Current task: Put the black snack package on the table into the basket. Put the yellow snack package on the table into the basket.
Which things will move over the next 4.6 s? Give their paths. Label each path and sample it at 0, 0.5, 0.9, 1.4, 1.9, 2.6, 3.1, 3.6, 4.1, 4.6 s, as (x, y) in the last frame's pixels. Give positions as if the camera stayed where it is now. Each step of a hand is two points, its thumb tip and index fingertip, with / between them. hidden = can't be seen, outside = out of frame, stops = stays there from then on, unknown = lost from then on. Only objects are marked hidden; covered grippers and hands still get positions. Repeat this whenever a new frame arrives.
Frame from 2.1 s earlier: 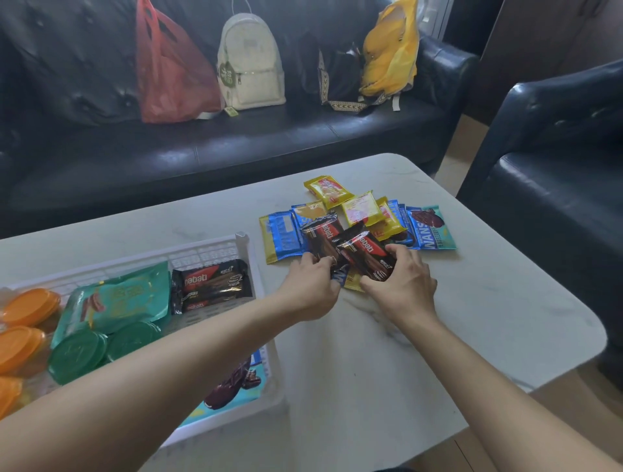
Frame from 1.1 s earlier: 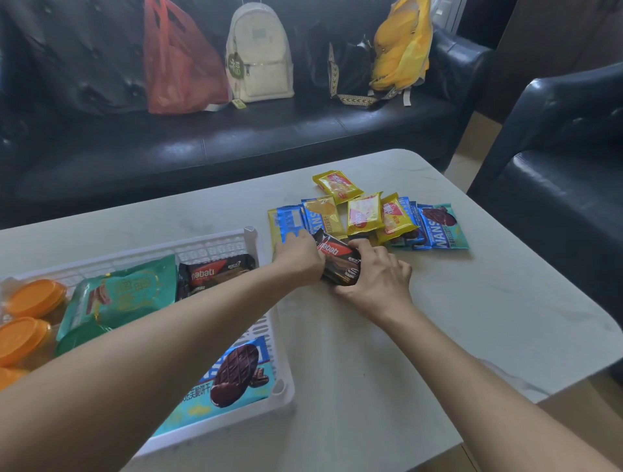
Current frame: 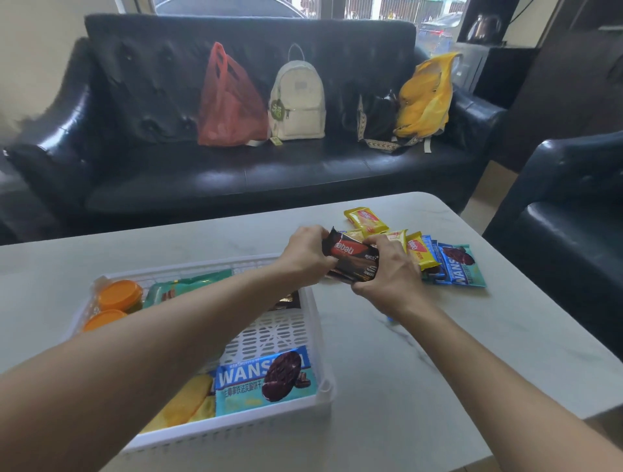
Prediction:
black Nabati wafer packets: (351, 258) (293, 260) (265, 275) (265, 281) (268, 284) (260, 281) stops
left hand: (333, 257)/(331, 239) (264, 254)/(273, 241) (243, 280)/(245, 263) (254, 298)/(249, 278) (254, 298)/(247, 270) (331, 285)/(328, 258) (364, 289)/(363, 270) (384, 273)/(382, 256) (394, 269)/(389, 252) (398, 272)/(399, 252)
right hand: (353, 283)/(366, 240) (295, 285)/(304, 242) (277, 298)/(276, 256) (277, 298)/(270, 258) (280, 297)/(274, 264) (365, 278)/(366, 257) (425, 291)/(427, 279) (434, 280)/(441, 269) (424, 255)/(441, 256) (406, 255)/(428, 250)

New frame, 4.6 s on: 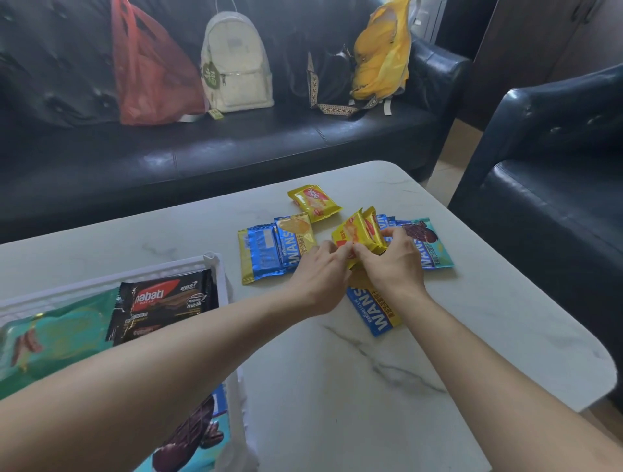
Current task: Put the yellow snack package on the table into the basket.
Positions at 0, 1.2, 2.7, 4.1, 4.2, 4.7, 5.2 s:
stack of yellow Nabati wafer packets: (359, 232) (329, 241) (166, 369) (167, 368) (170, 368) stops
left hand: (346, 264)/(349, 238) (293, 236)/(297, 250) (127, 388)/(117, 395) (158, 396)/(123, 374) (160, 392)/(122, 370) (157, 398)/(150, 339) (158, 395)/(150, 334)
right hand: (355, 241)/(382, 232) (353, 222)/(357, 217) (182, 338)/(205, 314) (176, 329)/(193, 311) (169, 326)/(189, 313) (182, 405)/(187, 350) (175, 394)/(187, 344)

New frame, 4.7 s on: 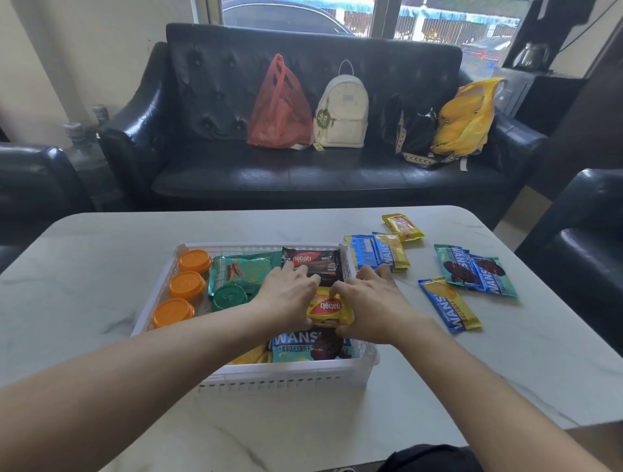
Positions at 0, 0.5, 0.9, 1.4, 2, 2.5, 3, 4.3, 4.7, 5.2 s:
yellow Nabati wafer packet: (403, 227) (403, 227) (403, 227) (403, 227) (403, 227) (403, 227) (403, 227) (401, 228) (377, 235) (342, 256)
left hand: (315, 318)/(312, 284) (315, 317)/(312, 281) (313, 320)/(316, 278) (314, 318)/(316, 275) (335, 308)/(331, 262) (387, 252)/(383, 236) (403, 240)/(401, 236) (385, 236)/(385, 222) (363, 238)/(363, 218) (324, 262)/(323, 246)
right hand: (333, 325)/(335, 295) (329, 318)/(335, 292) (342, 319)/(336, 292) (345, 305)/(332, 283) (338, 292)/(334, 264) (403, 250)/(403, 237) (410, 230)/(421, 228) (404, 240)/(417, 223) (381, 252)/(393, 226) (344, 280)/(349, 245)

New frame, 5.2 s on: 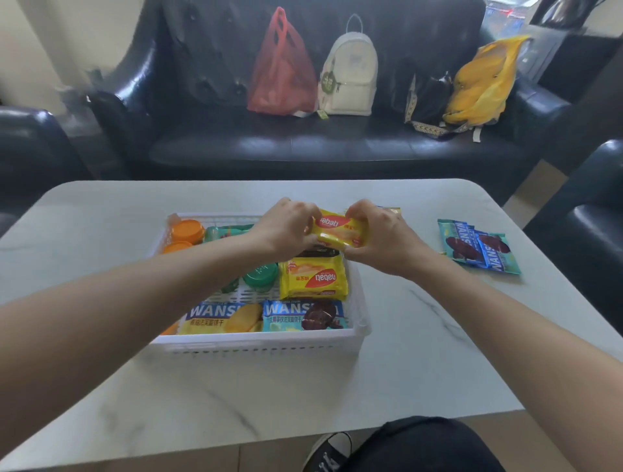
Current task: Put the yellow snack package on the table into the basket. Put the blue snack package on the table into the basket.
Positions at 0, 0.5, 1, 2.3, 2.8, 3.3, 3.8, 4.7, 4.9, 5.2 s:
yellow Nabati wafer packet: (338, 229) (310, 272) (317, 272) stops
teal and blue WANS packets: (478, 247) (478, 247) (478, 247) (478, 247) (478, 247) (478, 247) (485, 248) (492, 239) (496, 244) (491, 249)
left hand: (319, 235)/(319, 218) (300, 281)/(294, 264) (295, 291)/(292, 264) (325, 279)/(333, 255) (463, 260)/(468, 254) (455, 237)/(440, 230) (471, 247)/(459, 225) (483, 234)/(470, 224) (489, 234)/(477, 225) (484, 243)/(475, 233)
right hand: (339, 253)/(346, 218) (320, 291)/(324, 263) (330, 291)/(329, 262) (362, 270)/(361, 242) (488, 261)/(489, 251) (517, 260)/(530, 262) (498, 256)/(510, 254) (512, 250)/(525, 243) (521, 238)/(515, 239) (517, 232)/(498, 233)

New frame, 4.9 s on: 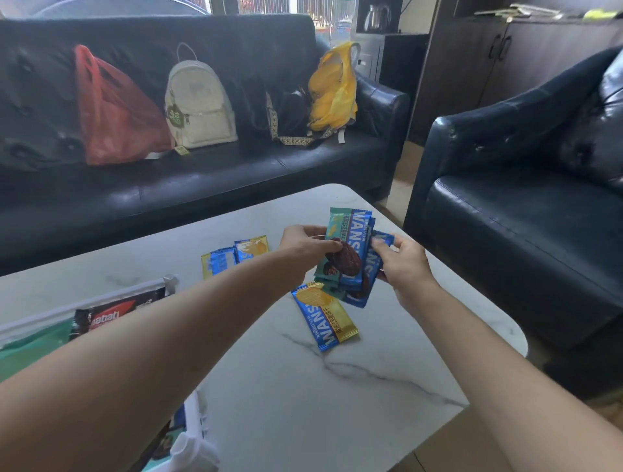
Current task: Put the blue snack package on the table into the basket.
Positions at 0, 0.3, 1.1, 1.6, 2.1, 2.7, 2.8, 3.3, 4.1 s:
teal and blue WANS packets: (349, 254) (338, 265) (233, 269) (129, 355) (61, 464) (91, 456) (90, 458) (95, 457) (95, 457)
left hand: (340, 244)/(332, 235) (331, 259)/(326, 248) (210, 251)/(209, 258) (102, 358)/(105, 347) (37, 464)/(20, 456) (47, 455)/(48, 471) (50, 460)/outside (38, 461)/outside (35, 469)/outside
right hand: (374, 237)/(370, 240) (361, 235)/(344, 242) (265, 273)/(261, 270) (170, 335)/(178, 313) (112, 426)/(110, 398) (134, 411)/(136, 395) (143, 410)/(142, 390) (145, 412)/(141, 374) (155, 413)/(147, 368)

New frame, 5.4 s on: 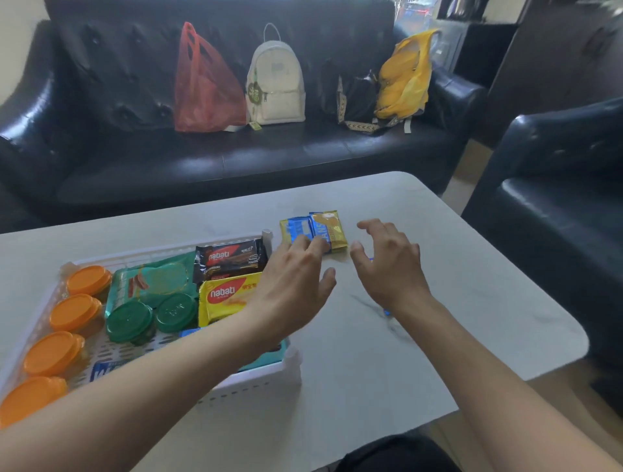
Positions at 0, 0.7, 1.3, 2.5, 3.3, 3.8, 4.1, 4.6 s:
stack of blue and yellow WANS packets: (313, 230) (323, 227) (316, 227) (339, 241) (343, 230) (333, 236) (329, 241) (333, 251)
blue and yellow WANS packet: (386, 312) (386, 312) (386, 312) (386, 312) (386, 312) (386, 312) (389, 281) (381, 251)
left hand: (334, 265)/(326, 243) (316, 245)/(305, 222) (310, 248)/(298, 229) (310, 219)/(315, 224) (323, 227)/(336, 224) (338, 236)/(328, 235) (331, 242)/(324, 240) (338, 250)/(333, 251)
right hand: (357, 241)/(360, 224) (355, 235)/(357, 230) (330, 229)/(341, 232) (359, 231)/(364, 222) (370, 232)/(376, 237) (393, 246)/(402, 249) (380, 276)/(401, 269) (380, 246)/(383, 244)

